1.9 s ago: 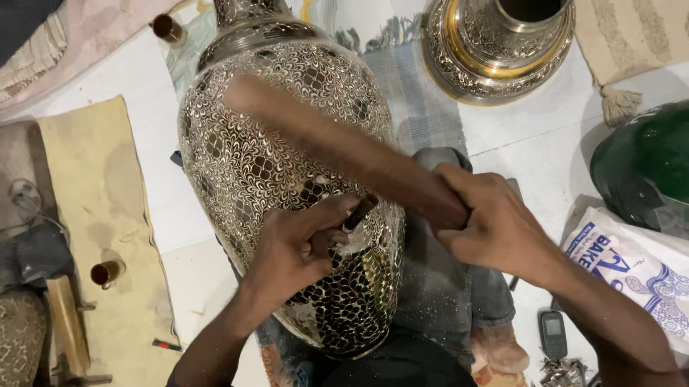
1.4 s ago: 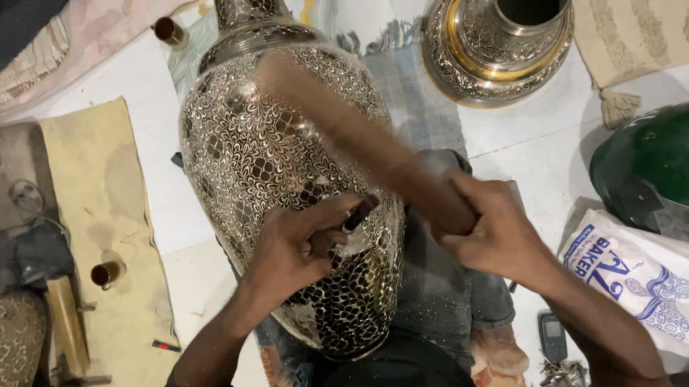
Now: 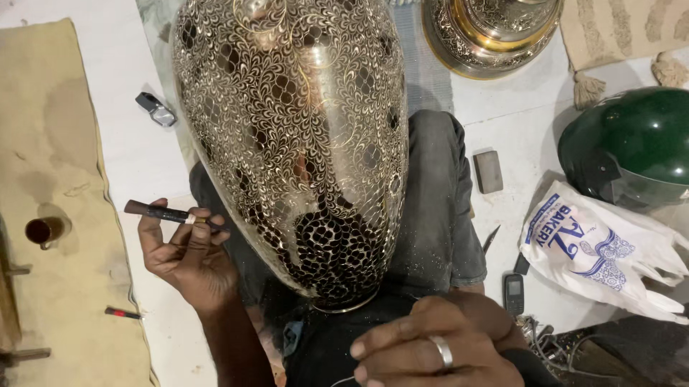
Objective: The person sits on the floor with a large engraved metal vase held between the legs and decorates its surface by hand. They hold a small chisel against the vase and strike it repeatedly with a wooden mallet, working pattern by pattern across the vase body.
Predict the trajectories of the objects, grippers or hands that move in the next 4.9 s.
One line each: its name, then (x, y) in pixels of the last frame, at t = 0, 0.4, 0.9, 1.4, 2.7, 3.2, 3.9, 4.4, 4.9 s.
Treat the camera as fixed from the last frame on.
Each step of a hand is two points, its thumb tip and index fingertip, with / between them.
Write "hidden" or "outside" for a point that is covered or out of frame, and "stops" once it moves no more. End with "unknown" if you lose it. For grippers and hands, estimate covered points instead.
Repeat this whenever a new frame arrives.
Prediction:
small dark metal chisel: (172, 215) (202, 196) (352, 139) (355, 156) (358, 161) (338, 145) (198, 236) (278, 182) (299, 192)
long wooden mallet: hidden hidden (552, 248) (454, 136) (380, 120) (408, 108) (455, 157) (486, 149) (329, 156)
large engraved metal vase: (296, 127) (296, 127) (296, 127) (296, 127) (296, 127) (296, 127) (312, 133) (248, 141) (248, 141)
left hand: (197, 216)/(164, 201) (231, 203)/(193, 179) (315, 156)/(354, 120) (313, 174)/(359, 137) (321, 186)/(359, 145) (314, 158)/(343, 117) (212, 220)/(197, 217) (299, 198)/(279, 172) (315, 197)/(295, 181)
right hand: (403, 386)/(388, 373) (407, 363)/(376, 363) (403, 283)/(410, 257) (437, 217)/(447, 200) (437, 194)/(440, 176) (423, 192)/(431, 178) (427, 201)/(431, 199) (458, 200)/(464, 184) (443, 212)/(422, 173)

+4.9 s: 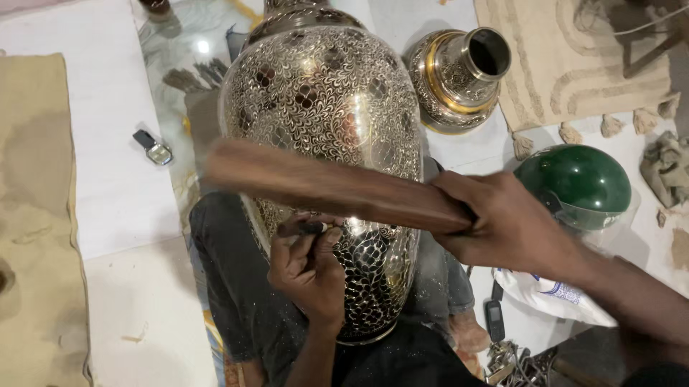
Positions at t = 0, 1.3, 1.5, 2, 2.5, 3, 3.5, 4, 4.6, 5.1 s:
long wooden mallet: (342, 191) (157, 264) (259, 233) (251, 249) (149, 274) (243, 254) (204, 256) (214, 250) (215, 218) (259, 226)
left hand: (327, 232)/(310, 216) (323, 236)/(313, 241) (322, 227)/(309, 237) (320, 240)/(317, 255) (327, 237)/(309, 248) (325, 234)/(310, 244) (324, 238)/(309, 240) (321, 239)/(310, 244) (315, 235)/(308, 213) (319, 233)/(313, 216)
right hand: (451, 237)/(431, 204) (295, 249)/(312, 206) (312, 237)/(320, 212) (348, 214)/(345, 204) (309, 217)/(252, 208) (355, 197)/(370, 200) (295, 228)/(300, 208) (310, 206)/(316, 199) (351, 210)/(318, 177) (370, 198)/(359, 185)

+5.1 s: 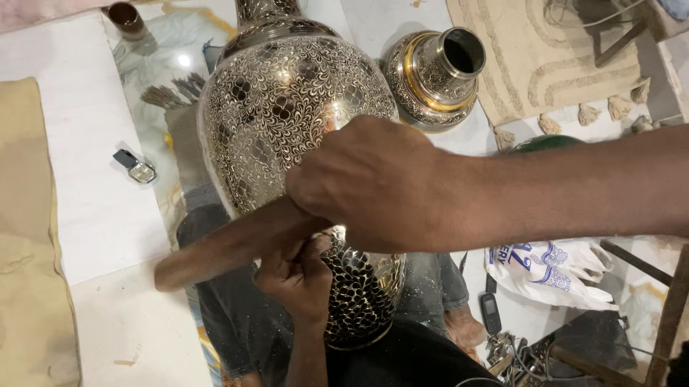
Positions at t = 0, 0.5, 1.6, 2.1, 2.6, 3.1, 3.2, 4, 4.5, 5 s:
small dark metal chisel: hidden hidden (301, 234) (327, 223) (329, 223) stops
long wooden mallet: (245, 239) (245, 240) (256, 214) (298, 159) (312, 189) (289, 181) (280, 169) (329, 189) (317, 188) (307, 185)
left hand: (309, 240)/(301, 224) (313, 241)/(308, 222) (309, 231)/(306, 224) (327, 223)/(322, 204) (327, 224)/(323, 205) (325, 225)/(328, 211) (324, 226)/(328, 213) (328, 224)/(333, 212) (328, 227)/(318, 203) (326, 225)/(320, 204)
right hand: (355, 203)/(343, 191) (367, 203)/(357, 182) (394, 194)/(366, 173) (412, 213)/(386, 174) (448, 186)/(419, 174) (431, 199)/(409, 181) (428, 205)/(411, 189) (471, 196)/(449, 185) (457, 176)/(425, 168) (446, 185)/(428, 164)

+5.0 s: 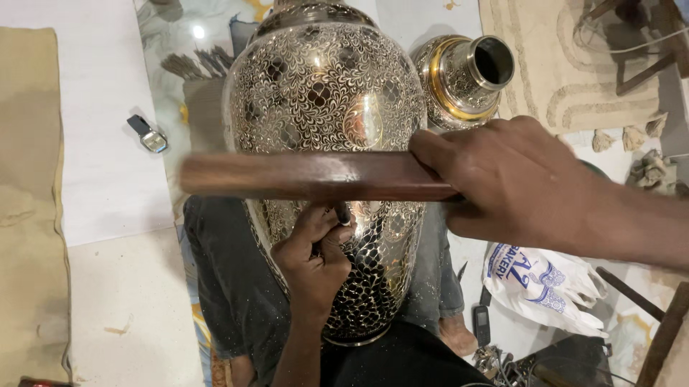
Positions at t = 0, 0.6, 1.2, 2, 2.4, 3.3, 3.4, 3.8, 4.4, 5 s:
small dark metal chisel: (343, 213) (342, 210) (345, 210) (335, 216) (344, 215) (350, 208) (352, 206) (357, 203) (364, 200) (373, 199)
long wooden mallet: (323, 176) (310, 158) (318, 160) (431, 129) (382, 168) (342, 161) (344, 162) (347, 145) (362, 160) (397, 140)
left hand: (335, 218)/(334, 196) (339, 222)/(338, 198) (338, 218)/(341, 200) (342, 226)/(332, 197) (329, 219)/(339, 198) (335, 212)/(347, 198) (336, 213)/(349, 200) (336, 213)/(352, 197) (338, 212)/(359, 194) (338, 208)/(371, 184)
right hand: (463, 194)/(448, 171) (469, 189)/(445, 171) (461, 201)/(442, 189) (421, 227)/(433, 216) (439, 235)/(437, 199) (464, 221)/(451, 192) (463, 213)/(451, 180) (463, 210)/(458, 180) (460, 211)/(453, 176) (471, 219)/(475, 200)

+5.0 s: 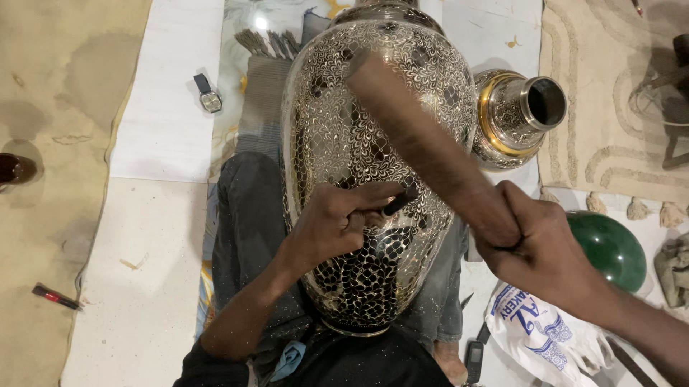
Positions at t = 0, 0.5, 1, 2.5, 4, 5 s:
small dark metal chisel: (397, 202) (401, 205) (401, 209) (401, 209) (404, 214) (410, 212)
long wooden mallet: (435, 151) (454, 164) (432, 185) (457, 201) (439, 188) (552, 163)
left hand: (362, 204)/(399, 187) (361, 213)/(401, 195) (374, 204)/(412, 192) (359, 215)/(406, 199) (364, 223)/(415, 201) (367, 223)/(417, 199)
right hand: (491, 242)/(499, 225) (489, 242)/(505, 227) (490, 261)/(490, 234) (487, 262)/(486, 239) (484, 267)/(490, 252) (473, 242)/(485, 241)

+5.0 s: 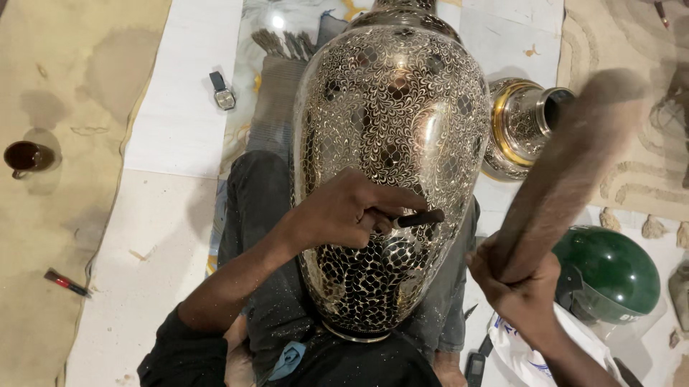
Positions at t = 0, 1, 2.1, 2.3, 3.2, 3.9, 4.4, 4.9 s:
small dark metal chisel: (417, 219) (418, 219) (422, 222) (420, 224) (429, 229) (436, 236) stops
long wooden mallet: (565, 177) (472, 196) (488, 204) (463, 207) (515, 220) (538, 214) (535, 234) (557, 238)
left hand: (373, 228)/(425, 207) (378, 226)/(428, 212) (379, 233)/(434, 210) (375, 234)/(433, 209) (406, 226)/(435, 218) (397, 227)/(447, 220) (398, 239)/(444, 227) (404, 235)/(446, 229)
right hand: (479, 253)/(492, 253) (480, 259)/(499, 254) (480, 272)/(494, 256) (484, 265)/(500, 254) (451, 295)/(467, 279) (468, 283)/(485, 270) (491, 290)/(507, 281) (481, 284)/(514, 310)

